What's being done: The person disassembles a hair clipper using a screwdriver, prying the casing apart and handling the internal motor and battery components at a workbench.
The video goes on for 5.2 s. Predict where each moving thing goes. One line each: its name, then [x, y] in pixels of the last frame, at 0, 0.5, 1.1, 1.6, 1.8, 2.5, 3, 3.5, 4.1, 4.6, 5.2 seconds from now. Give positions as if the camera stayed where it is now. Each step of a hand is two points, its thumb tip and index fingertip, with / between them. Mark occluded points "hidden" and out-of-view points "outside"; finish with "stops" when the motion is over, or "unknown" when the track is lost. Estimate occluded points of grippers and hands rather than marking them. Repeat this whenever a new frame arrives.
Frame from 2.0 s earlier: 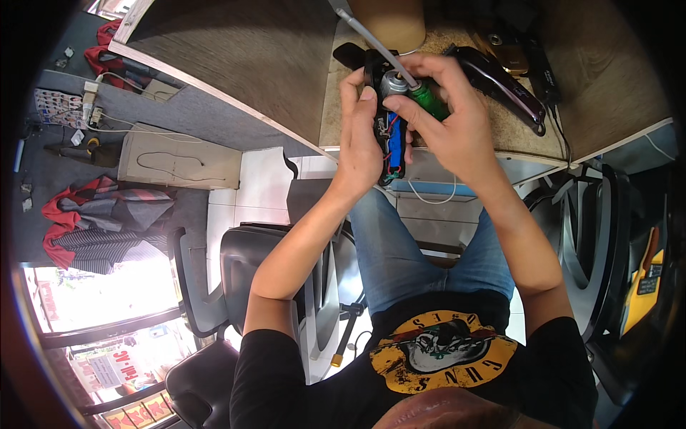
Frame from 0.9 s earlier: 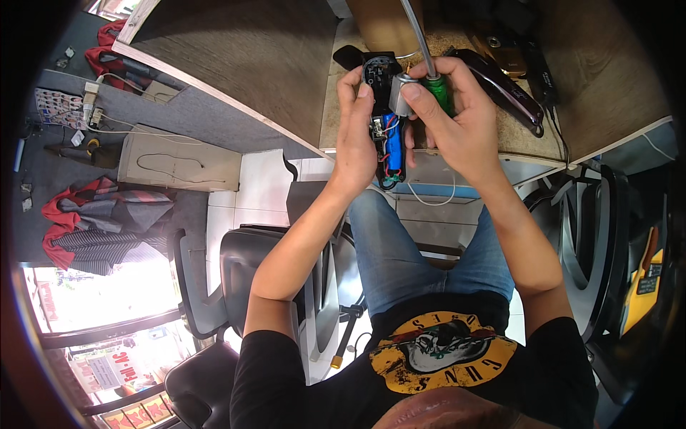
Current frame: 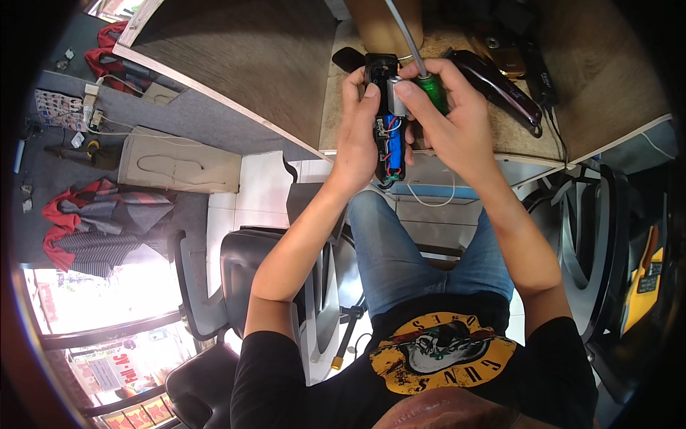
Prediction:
opened black hair clipper with blue battery: [387, 123] [386, 123] [389, 125] [389, 126] [390, 127] [393, 126] [392, 125] [396, 137] [404, 133] [395, 127] [402, 128]
green-handled screwdriver: [420, 66] [401, 77] [397, 101] [397, 93] [398, 91] [397, 92] [395, 93] [439, 72] [434, 73] [434, 69] [437, 75]
left hand: [365, 84]/[385, 75] [367, 83]/[378, 72] [371, 92]/[385, 74] [375, 91]/[383, 80] [377, 91]/[385, 77] [383, 98]/[386, 74] [396, 117]/[389, 74] [397, 112]/[403, 99] [406, 102]/[419, 108] [379, 93]/[417, 116] [388, 98]/[428, 119]
right hand: [399, 91]/[403, 81] [403, 116]/[399, 76] [414, 124]/[400, 83] [409, 121]/[402, 81] [411, 120]/[405, 81] [413, 119]/[413, 80] [413, 120]/[416, 82] [414, 104]/[418, 83] [420, 103]/[414, 92] [422, 93]/[418, 87] [433, 87]/[421, 89]

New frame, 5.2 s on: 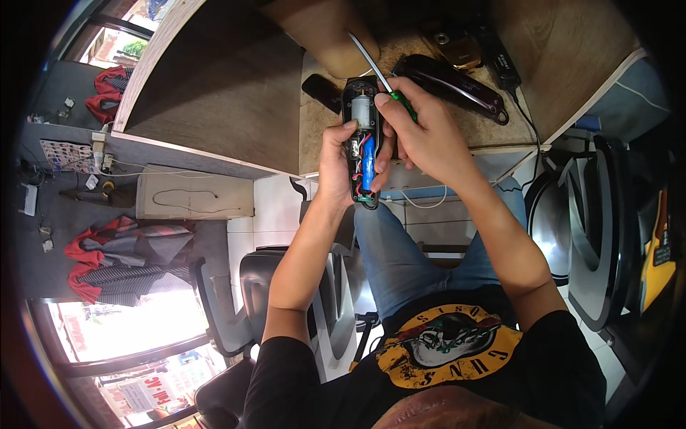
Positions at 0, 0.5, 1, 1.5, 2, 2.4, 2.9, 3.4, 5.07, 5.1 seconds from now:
green-handled screwdriver: [387, 86] [412, 78] [420, 82] [434, 138] [431, 141] [416, 150] [426, 138] [381, 98] [371, 123] [372, 124]
small silver cylindrical motor: [361, 112] [355, 98] [358, 100] [362, 99] [365, 97] [356, 98] [351, 99] [364, 106] stops
left hand: [345, 118]/[388, 129] [333, 101]/[345, 83] [339, 100]/[358, 85] [342, 98]/[360, 83] [348, 98]/[358, 83] [342, 100]/[349, 86] [329, 101]/[347, 87] [345, 102]/[367, 95] [344, 100]/[360, 89] [344, 100]/[359, 89]
right hand: [381, 100]/[377, 102] [397, 90]/[403, 103] [406, 103]/[407, 104] [450, 154]/[428, 123] [442, 160]/[423, 130] [429, 173]/[410, 139] [419, 160]/[415, 136] [381, 119]/[378, 90] [385, 124]/[369, 93] [385, 125]/[368, 94]

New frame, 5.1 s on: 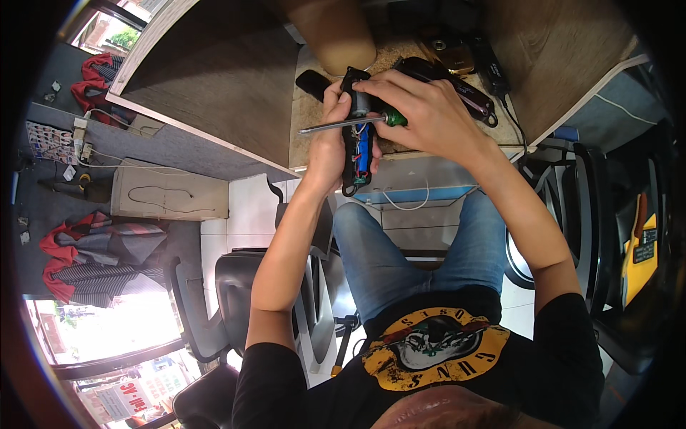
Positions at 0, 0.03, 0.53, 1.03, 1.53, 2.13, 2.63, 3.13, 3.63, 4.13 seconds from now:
green-handled screwdriver: [367, 120] [367, 120] [364, 123] [364, 109] [376, 95] [366, 101] [364, 105] [360, 111] [358, 125] [357, 129]
small silver cylindrical motor: [361, 102] [362, 102] [360, 107] [362, 104] [365, 102] [366, 99] [365, 105] [359, 109] [364, 113] [369, 115]
left hand: [342, 95]/[356, 86] [342, 95]/[356, 87] [341, 95]/[357, 82] [340, 98]/[356, 82] [346, 97]/[349, 77] [348, 95]/[353, 79] [345, 96]/[357, 83] [334, 94]/[351, 82] [341, 98]/[359, 86] [348, 98]/[370, 93]
right hand: [380, 122]/[367, 90] [379, 122]/[366, 90] [377, 127]/[368, 101] [376, 118]/[371, 93] [368, 113]/[376, 84] [372, 116]/[380, 94] [367, 124]/[376, 103] [362, 133]/[373, 100] [367, 141]/[379, 107] [369, 137]/[388, 112]

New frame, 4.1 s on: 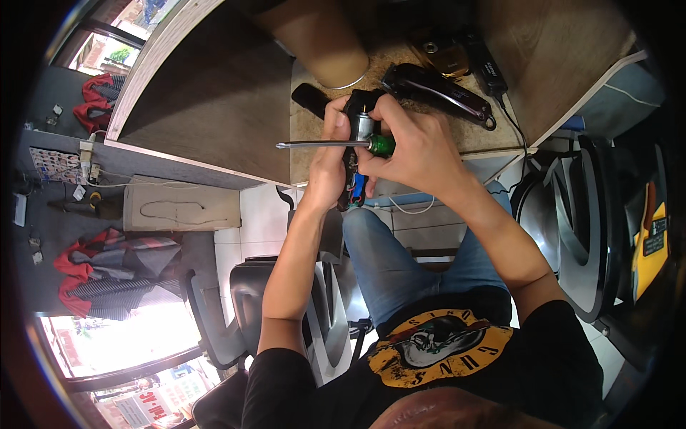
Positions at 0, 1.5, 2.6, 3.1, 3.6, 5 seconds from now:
opened black hair clipper with blue battery: [357, 152] [340, 150] [335, 150] [354, 150] [382, 144] [325, 143]
green-handled screwdriver: [352, 144] [392, 87] [392, 87] [393, 81] [400, 76] [393, 80]
small silver cylindrical motor: [363, 129] [341, 117] [336, 118] [352, 121] hidden [319, 112]
left hand: [340, 114]/[363, 105] [342, 126]/[356, 123] [321, 114]/[355, 135] [359, 133]/[351, 105] [373, 174]/[368, 129] [299, 116]/[331, 111]
right hand: [365, 151]/[382, 125] [374, 107]/[383, 103] [376, 107]/[384, 108] [377, 103]/[382, 98] [380, 91]/[384, 92] [376, 102]/[382, 102]

